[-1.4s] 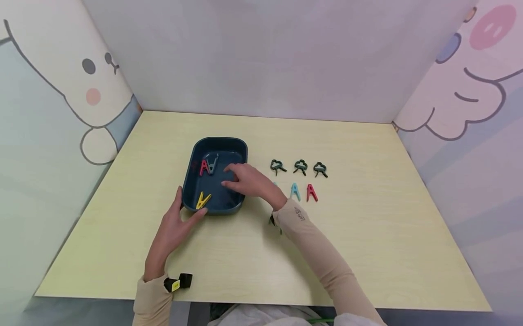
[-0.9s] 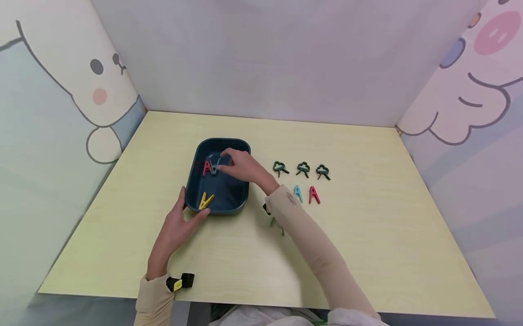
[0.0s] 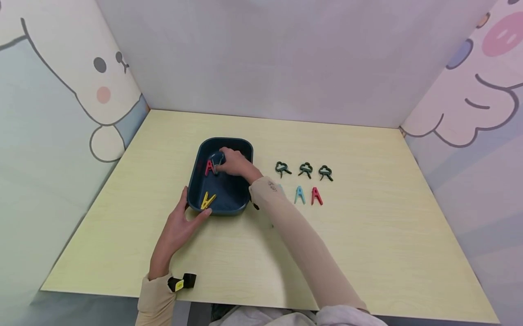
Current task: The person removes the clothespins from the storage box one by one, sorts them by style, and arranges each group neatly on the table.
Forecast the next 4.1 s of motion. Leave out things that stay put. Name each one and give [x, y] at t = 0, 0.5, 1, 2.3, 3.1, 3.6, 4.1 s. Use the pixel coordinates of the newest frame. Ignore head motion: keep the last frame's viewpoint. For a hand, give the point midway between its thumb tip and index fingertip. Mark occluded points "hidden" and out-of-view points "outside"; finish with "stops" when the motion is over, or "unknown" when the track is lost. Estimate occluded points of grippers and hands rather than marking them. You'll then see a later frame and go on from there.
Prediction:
large gray-blue clothespin: [216, 167] [217, 166] [217, 166] [230, 167] [279, 193] [297, 217] [300, 223]
right hand: [215, 159] [217, 161] [217, 162] [230, 164] [281, 191] [301, 215] [303, 222]

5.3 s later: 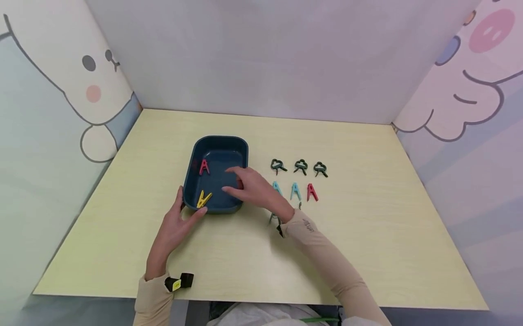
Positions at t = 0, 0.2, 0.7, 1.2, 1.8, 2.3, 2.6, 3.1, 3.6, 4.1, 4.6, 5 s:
yellow clothespin: [203, 199] [203, 199] [203, 199] [203, 199] [203, 199] [203, 199] [202, 199] [202, 199] [201, 198] [202, 194] [211, 187] [237, 188]
right hand: [224, 182] [213, 185] [203, 194] [199, 199] [200, 204] [200, 204] [200, 204] [199, 204] [198, 201] [198, 198] [207, 189] [233, 189]

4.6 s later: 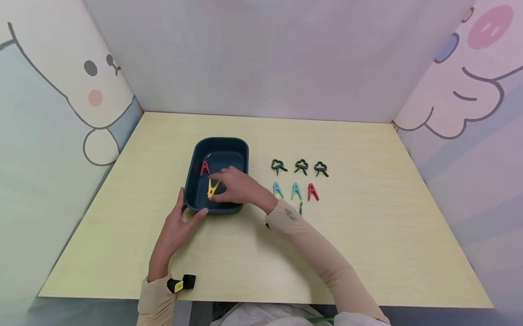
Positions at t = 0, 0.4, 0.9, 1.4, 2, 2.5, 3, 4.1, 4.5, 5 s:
yellow clothespin: [212, 188] [238, 189] [277, 194] [311, 211] [329, 198] [327, 193] stops
right hand: [208, 190] [234, 190] [275, 196] [310, 213] [328, 199] [327, 196] [325, 178] [224, 161] [213, 163] [205, 165]

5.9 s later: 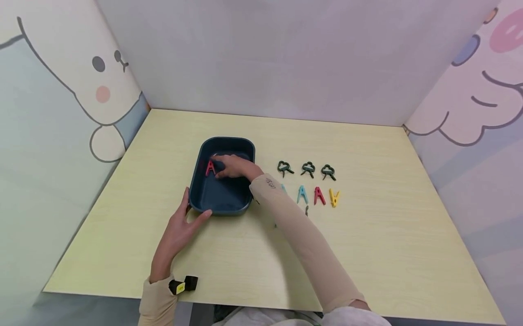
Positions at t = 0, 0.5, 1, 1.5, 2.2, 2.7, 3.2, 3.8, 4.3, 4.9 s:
red clothespin: [211, 168] [211, 168] [210, 168] [210, 170] [210, 169] [215, 162] [231, 162] [270, 166] [304, 174] [342, 188]
right hand: [210, 167] [209, 168] [209, 167] [208, 169] [208, 169] [214, 164] [231, 163] [272, 169] [306, 177] [346, 191]

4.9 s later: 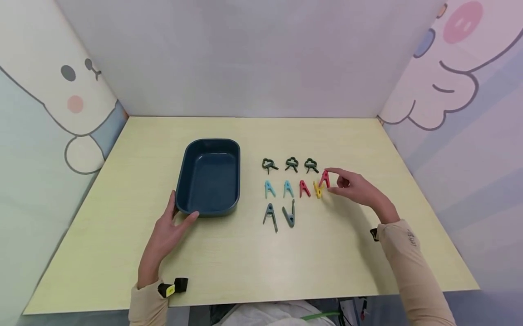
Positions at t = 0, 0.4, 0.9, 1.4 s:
red clothespin: [324, 179] [332, 187] stops
right hand: [329, 181] [337, 189] stops

